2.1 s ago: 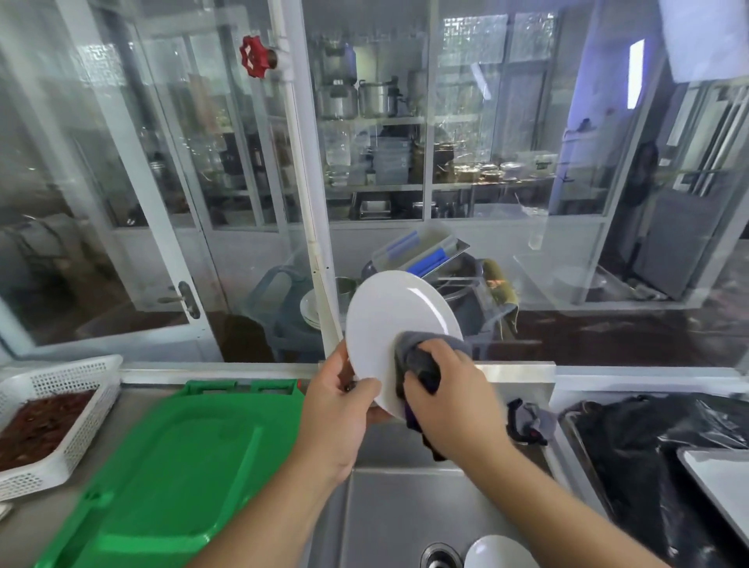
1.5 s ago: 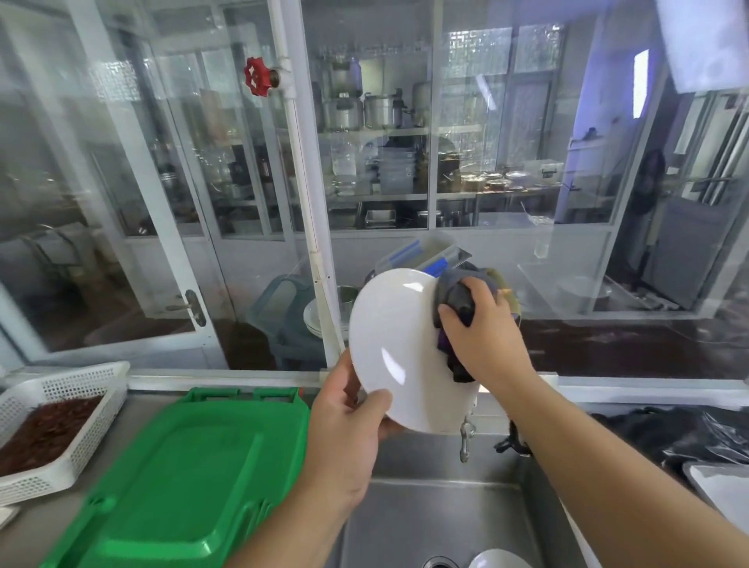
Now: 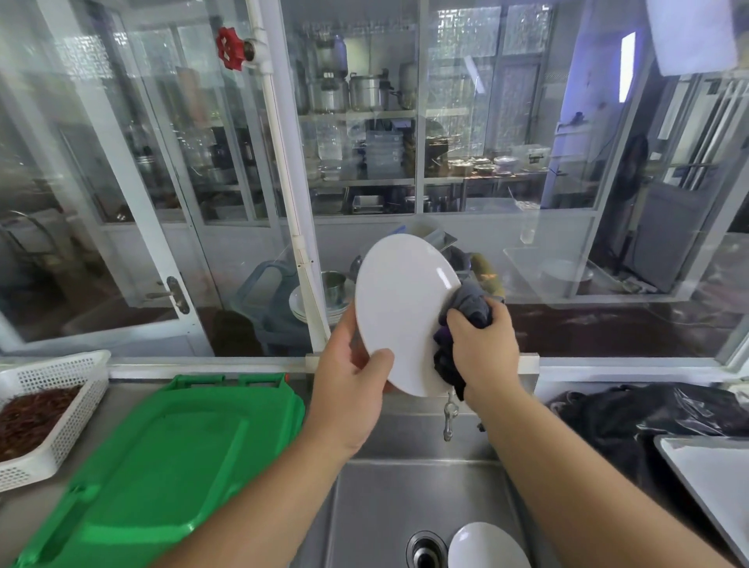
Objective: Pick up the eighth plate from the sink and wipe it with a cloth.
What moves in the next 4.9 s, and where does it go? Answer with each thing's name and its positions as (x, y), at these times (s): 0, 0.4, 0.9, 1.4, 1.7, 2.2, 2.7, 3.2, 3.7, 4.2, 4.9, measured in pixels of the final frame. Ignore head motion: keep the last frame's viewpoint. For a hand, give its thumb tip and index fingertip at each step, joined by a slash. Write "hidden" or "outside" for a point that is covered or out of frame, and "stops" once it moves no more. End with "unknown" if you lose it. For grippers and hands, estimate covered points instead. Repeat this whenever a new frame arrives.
white plate: (411, 315) (402, 308) (415, 327) (408, 318) (426, 343) (384, 306) (394, 347) (394, 329) (418, 318) (433, 350) (441, 355)
dark gray and purple cloth: (461, 326) (459, 319) (468, 288) (407, 356) (416, 271) (450, 347) (463, 346) (446, 354) (430, 367) (463, 392) (482, 412)
left hand: (391, 353)/(380, 297) (397, 358)/(377, 298) (370, 355)/(372, 296) (379, 357)/(376, 301) (392, 376)/(389, 314) (366, 359)/(340, 290) (364, 339)/(363, 307) (368, 357)/(352, 295) (398, 372)/(401, 300) (397, 405)/(453, 353) (378, 367)/(387, 363)
right hand: (454, 311)/(470, 296) (450, 309)/(466, 285) (456, 293)/(463, 264) (400, 374)/(399, 352) (412, 290)/(406, 262) (438, 330)/(445, 315) (453, 345)/(456, 315) (431, 359)/(443, 334) (419, 345)/(426, 329) (467, 317)/(429, 334) (495, 341)/(456, 343)

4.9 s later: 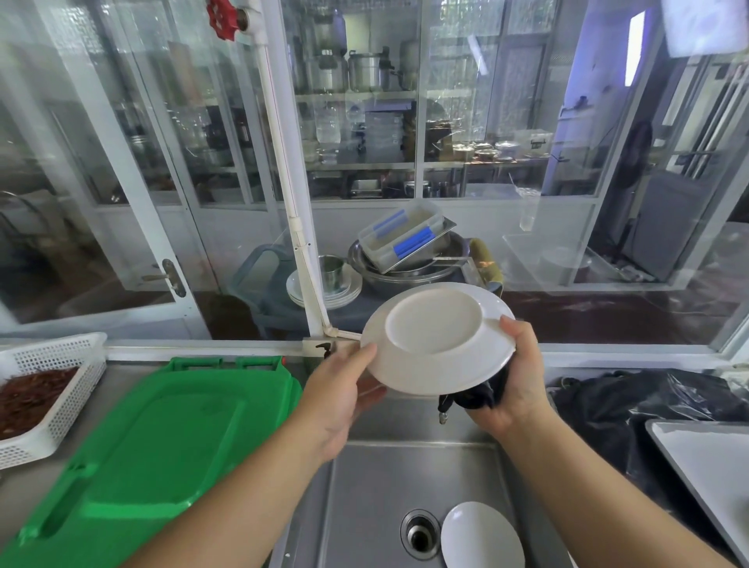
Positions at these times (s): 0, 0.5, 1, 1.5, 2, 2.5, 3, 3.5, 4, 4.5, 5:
white plate: (438, 337) (417, 346) (420, 369) (413, 385) (403, 336) (411, 368) (425, 388) (402, 350) (400, 352) (411, 375) (400, 352)
dark gray and purple cloth: (477, 394) (473, 413) (472, 320) (377, 296) (459, 360) (473, 342) (418, 301) (452, 325) (465, 368) (446, 313) (441, 303)
left hand: (375, 348)/(384, 345) (377, 352)/(380, 337) (396, 382)/(404, 364) (399, 382)/(408, 369) (394, 366)/(396, 340) (371, 347)/(382, 335) (401, 377)/(413, 360) (383, 366)/(382, 336) (406, 371)/(394, 328) (382, 361)/(393, 343) (371, 346)/(380, 325)
right hand: (493, 323)/(453, 325) (493, 327)/(446, 341) (457, 305)/(452, 296) (378, 316)/(373, 297) (458, 316)/(452, 325) (461, 305)/(461, 302) (409, 313)/(399, 287) (445, 288)/(437, 292) (458, 333)/(457, 345) (436, 299)/(427, 288) (428, 274)/(422, 272)

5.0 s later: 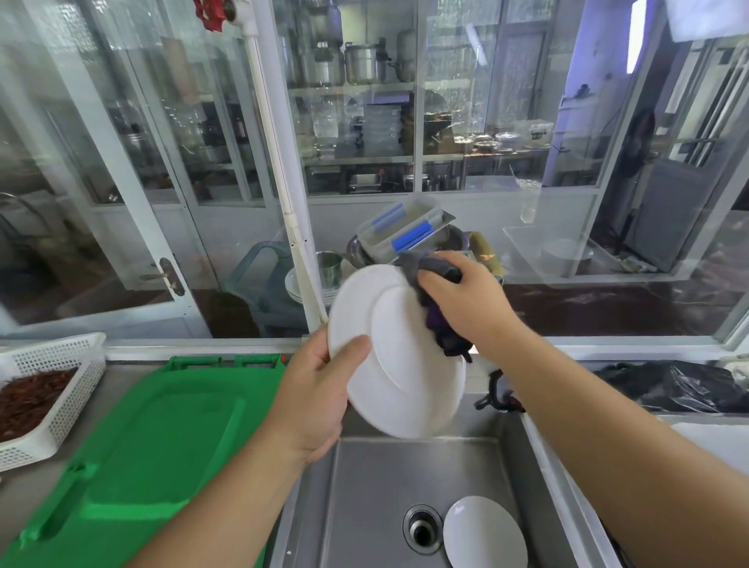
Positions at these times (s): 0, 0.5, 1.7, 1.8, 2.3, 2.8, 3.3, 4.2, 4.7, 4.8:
white plate: (396, 350) (384, 341) (355, 323) (352, 321) (380, 349) (360, 342) (358, 325) (412, 324) (430, 362) (438, 366)
dark gray and purple cloth: (438, 299) (449, 352) (434, 359) (419, 380) (393, 308) (389, 344) (431, 318) (481, 368) (513, 410) (521, 415)
left hand: (366, 345)/(374, 323) (379, 364)/(366, 315) (338, 328)/(334, 308) (337, 328)/(335, 308) (362, 348)/(364, 327) (353, 344)/(355, 324) (352, 344)/(351, 315) (391, 375)/(428, 324) (395, 402)/(459, 375) (400, 415)/(458, 385)
right hand: (424, 269)/(418, 268) (443, 321)/(445, 334) (431, 331)/(436, 331) (414, 354)/(424, 355) (383, 306)/(379, 280) (378, 349)/(375, 320) (421, 285)/(417, 297) (464, 323)/(435, 329) (488, 345)/(459, 348) (497, 348)/(468, 347)

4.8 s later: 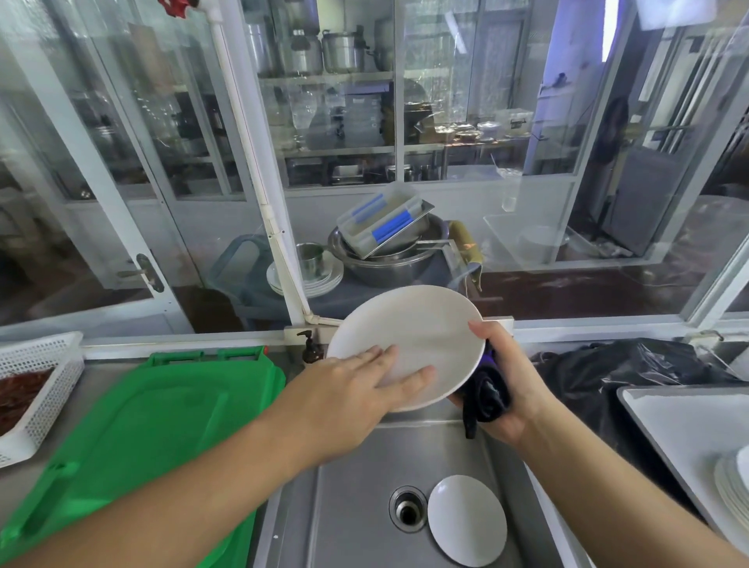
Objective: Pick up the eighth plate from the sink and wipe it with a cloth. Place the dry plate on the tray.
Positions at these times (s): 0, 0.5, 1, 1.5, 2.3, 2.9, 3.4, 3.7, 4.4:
white plate: (407, 347) (461, 346) (488, 401) (539, 467) outside outside outside outside outside
dark gray and purple cloth: (486, 390) (529, 402) (579, 460) (676, 567) outside outside outside outside outside
left hand: (372, 395)/(426, 364) (446, 390)/(444, 334) (420, 407)/(430, 389) (467, 444)/(484, 426) outside outside outside outside outside
right hand: (463, 327)/(437, 329) (518, 334)/(481, 332) (554, 389)/(519, 391) (625, 497)/(630, 496) outside outside outside outside outside

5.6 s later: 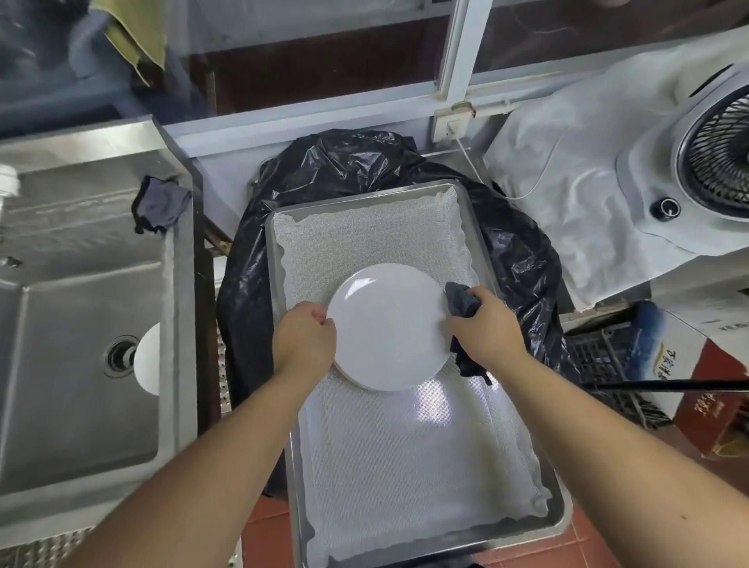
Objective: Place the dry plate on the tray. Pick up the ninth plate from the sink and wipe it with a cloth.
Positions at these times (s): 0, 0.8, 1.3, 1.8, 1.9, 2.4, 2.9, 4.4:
dark gray and purple cloth: (463, 326) (477, 327) (345, 380) outside outside outside outside (143, 401)
left hand: (324, 318)/(323, 311) (302, 338)/(305, 337) (203, 449)/(207, 427) outside outside outside outside (83, 398)/(93, 394)
right hand: (454, 321)/(456, 301) (452, 306)/(466, 293) (318, 371)/(311, 363) outside outside outside outside (131, 385)/(149, 383)

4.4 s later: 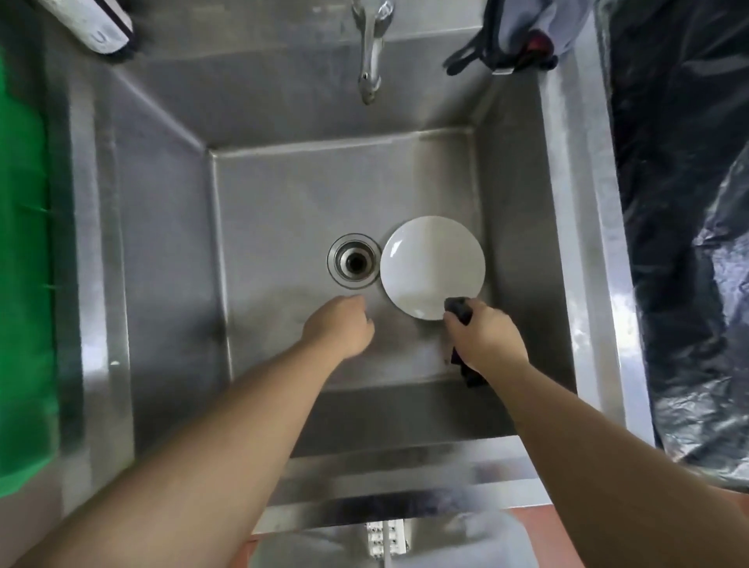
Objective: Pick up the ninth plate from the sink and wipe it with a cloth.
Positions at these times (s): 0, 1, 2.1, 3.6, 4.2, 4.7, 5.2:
dark gray and purple cloth: (461, 331) (479, 315) (401, 330) hidden hidden hidden hidden
white plate: (432, 267) (433, 263) (207, 266) hidden hidden hidden hidden
left hand: (363, 316)/(361, 311) (395, 282)/(399, 267) (141, 325)/(133, 254) unknown
right hand: (449, 310)/(452, 306) (473, 288)/(472, 296) (400, 260)/(398, 282) unknown

